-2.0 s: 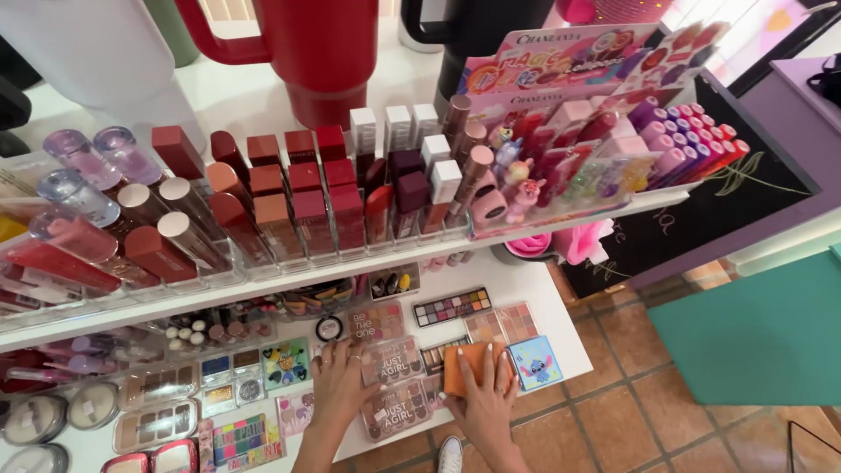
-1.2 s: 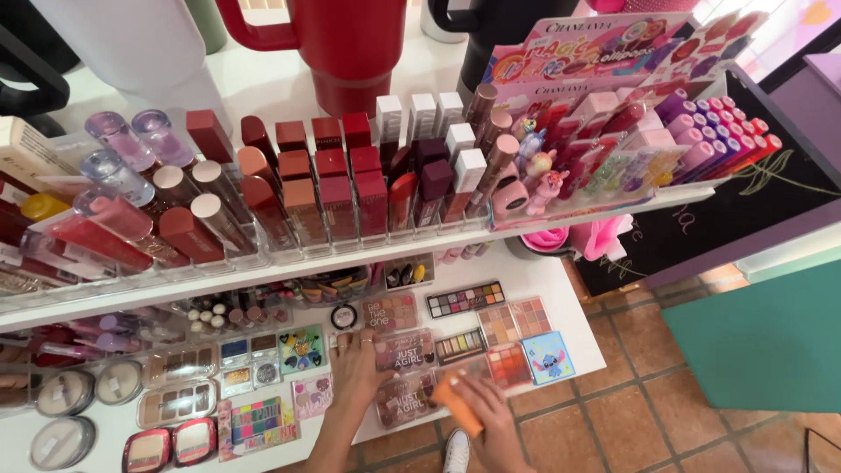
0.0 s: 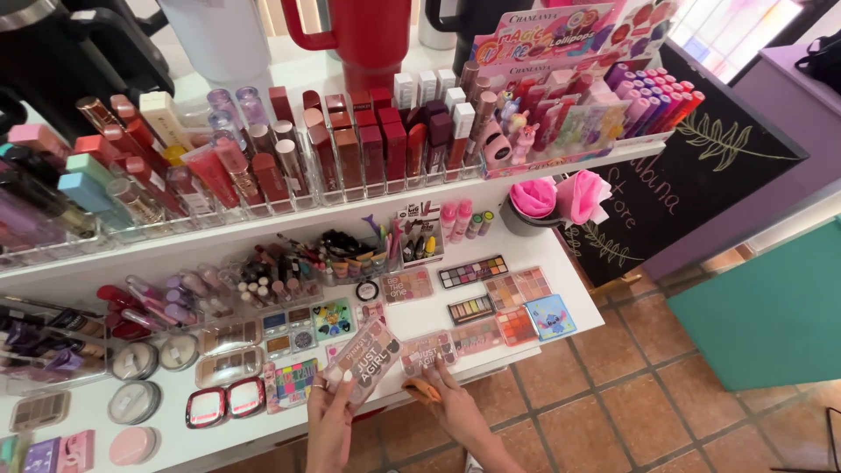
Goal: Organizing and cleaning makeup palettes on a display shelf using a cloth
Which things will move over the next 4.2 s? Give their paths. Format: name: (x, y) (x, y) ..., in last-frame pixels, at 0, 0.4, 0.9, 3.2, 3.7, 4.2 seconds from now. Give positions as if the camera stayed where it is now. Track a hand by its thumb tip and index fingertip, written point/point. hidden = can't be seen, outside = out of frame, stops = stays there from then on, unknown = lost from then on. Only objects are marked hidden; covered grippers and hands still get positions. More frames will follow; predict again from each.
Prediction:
orange cleaning cloth: (422, 390) (433, 439) (450, 465) (412, 455) outside hidden
pink 'Just a Girl' eyeshadow palette: (363, 363) (411, 388) (447, 385) (443, 434) (452, 438) (452, 417)
left hand: (350, 378)/(337, 359) (403, 401)/(407, 365) (413, 422)/(439, 377) (406, 447)/(483, 389) (421, 432)/(501, 388) (421, 399)/(471, 347)
right hand: (428, 401)/(425, 367) (428, 455)/(436, 421) (393, 437)/(429, 453) (450, 427)/(471, 390) (433, 408)/(465, 382) unknown

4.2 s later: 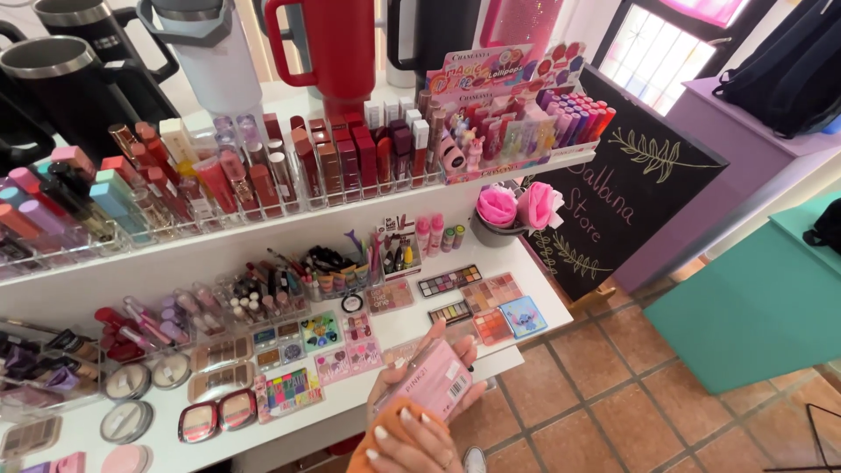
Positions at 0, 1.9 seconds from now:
pink 'Just a Girl' eyeshadow palette: (428, 385) (476, 400)
left hand: (398, 367)/(441, 322) (476, 419)/(461, 353)

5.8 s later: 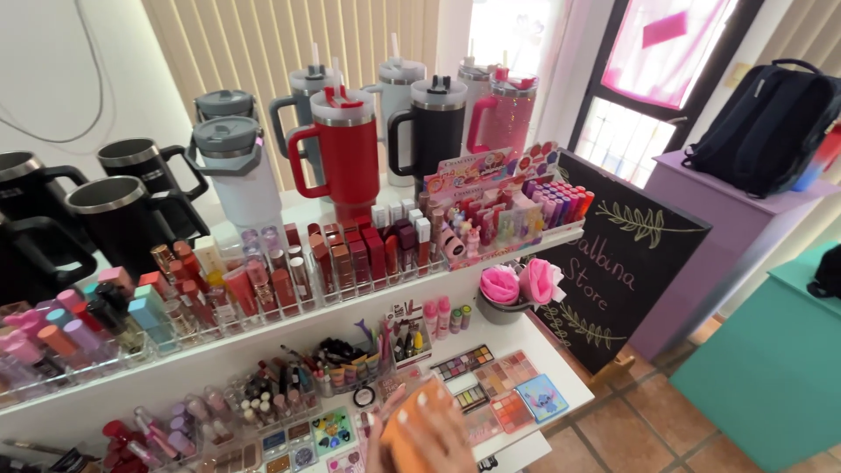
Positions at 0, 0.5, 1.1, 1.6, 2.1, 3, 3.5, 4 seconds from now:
orange cleaning cloth: (418, 427) (438, 422) (452, 409) (446, 449) outside (438, 461) (507, 398) (498, 437)
pink 'Just a Girl' eyeshadow palette: (398, 409) (412, 413) (422, 407) (438, 404) (419, 411) (420, 411) (420, 422) (448, 426)
left hand: (391, 416)/(410, 386) (402, 421)/(413, 389) (401, 427)/(448, 405) (406, 428)/(457, 404) (413, 434)/(417, 385) (440, 442)/(431, 402) (432, 447)/(420, 401) (456, 443)/(427, 398)
right hand: (395, 448)/(406, 417) (420, 430)/(425, 398) (435, 427)/(438, 390) (428, 455)/(437, 415) outside/(412, 455) outside/(417, 454) (500, 404)/(507, 375) (465, 446)/(468, 425)

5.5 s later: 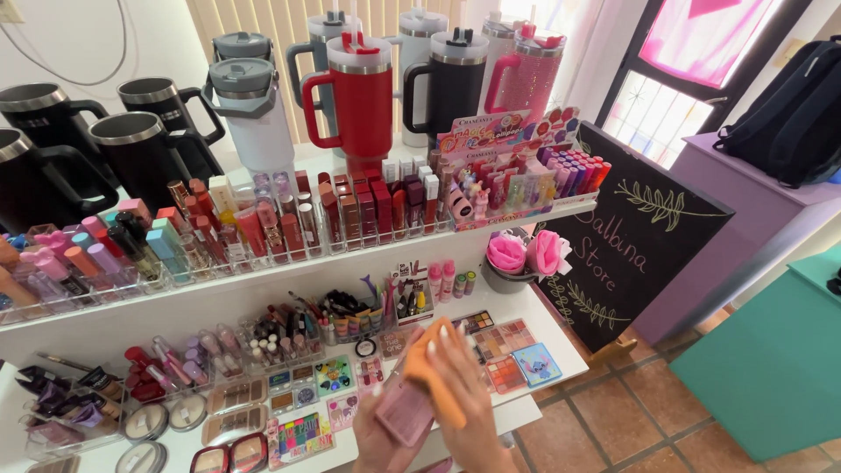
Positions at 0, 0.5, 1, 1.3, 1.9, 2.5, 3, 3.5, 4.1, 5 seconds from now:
orange cleaning cloth: (436, 371) (415, 382) (398, 425) (426, 408) (458, 353) (446, 386) (421, 432) (501, 368) (510, 371) (510, 371)
pink 'Just a Girl' eyeshadow palette: (411, 397) (396, 404) (401, 364) (393, 378) (429, 382) (421, 371) (430, 369) (394, 376) (420, 383) (417, 372)
left hand: (383, 391)/(422, 334) (345, 386)/(423, 344) (377, 385)/(423, 365) (374, 368)/(375, 337) (422, 380)/(431, 357) (396, 378)/(411, 370) (393, 370)/(409, 378) (371, 380)/(374, 371) (410, 381)/(408, 384) (445, 437)/(414, 398)
right hand: (422, 389)/(430, 355) (416, 398)/(417, 355) (380, 452)/(393, 404) (406, 432)/(412, 372) (454, 364)/(457, 336) (450, 400)/(441, 367) (421, 448)/(409, 415) (511, 384)/(499, 348) (448, 406)/(437, 378) (445, 384)/(426, 369)

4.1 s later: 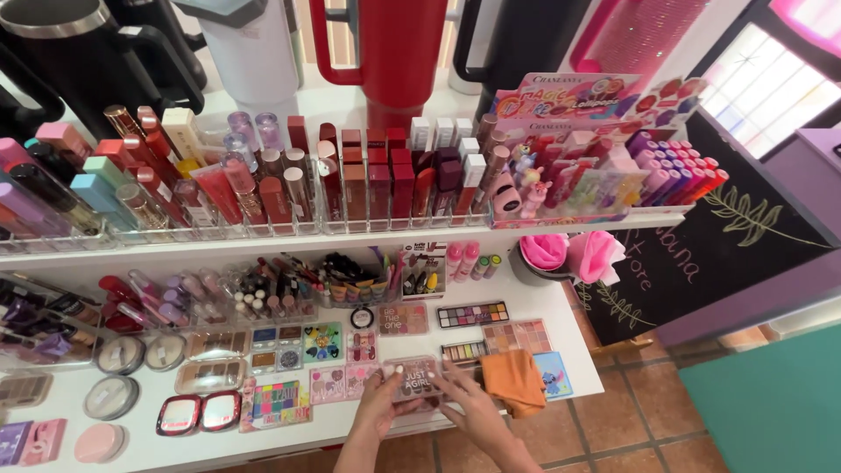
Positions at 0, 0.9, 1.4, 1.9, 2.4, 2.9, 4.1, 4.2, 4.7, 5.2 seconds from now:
pink 'Just a Girl' eyeshadow palette: (411, 378) (412, 356) stops
left hand: (401, 372)/(399, 371) (429, 427)/(404, 384) (426, 425)/(411, 378) (425, 426)/(413, 382) (426, 423)/(413, 383) (414, 398)/(397, 365) (436, 399)/(427, 365) (435, 400)/(426, 366) (437, 398)/(425, 365) (395, 328)/(399, 308)
right hand: (437, 407)/(432, 376) (439, 375)/(423, 356) (449, 380)/(418, 357) (425, 372)/(417, 356) (434, 371)/(417, 358) (437, 394)/(417, 374) (440, 430)/(441, 395) (441, 430)/(441, 396) (440, 433)/(441, 398) (443, 419)/(442, 390)

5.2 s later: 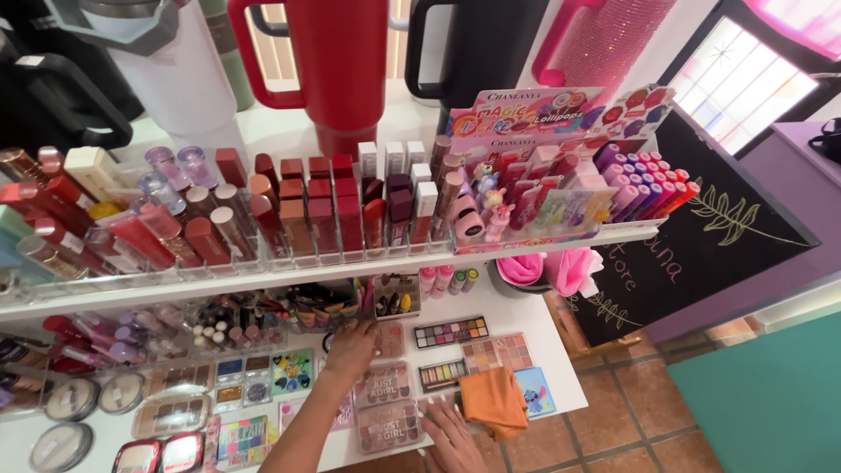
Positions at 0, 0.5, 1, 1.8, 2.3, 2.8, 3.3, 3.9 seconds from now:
orange cleaning cloth: (494, 401) (489, 396) (487, 394) (420, 459) outside outside outside outside
small pink 'the one' makeup palette: (381, 340) (380, 338) (381, 346) outside outside outside outside outside
left hand: (372, 349)/(376, 327) (368, 357)/(379, 320) (382, 351)/(380, 333) (379, 429)/(403, 408) outside/(369, 437) outside/(343, 461) outside outside/(347, 471)
right hand: (422, 447)/(420, 416) (480, 429)/(496, 391) (484, 417)/(485, 382) (418, 472)/(420, 437) outside/(381, 461) outside outside outside

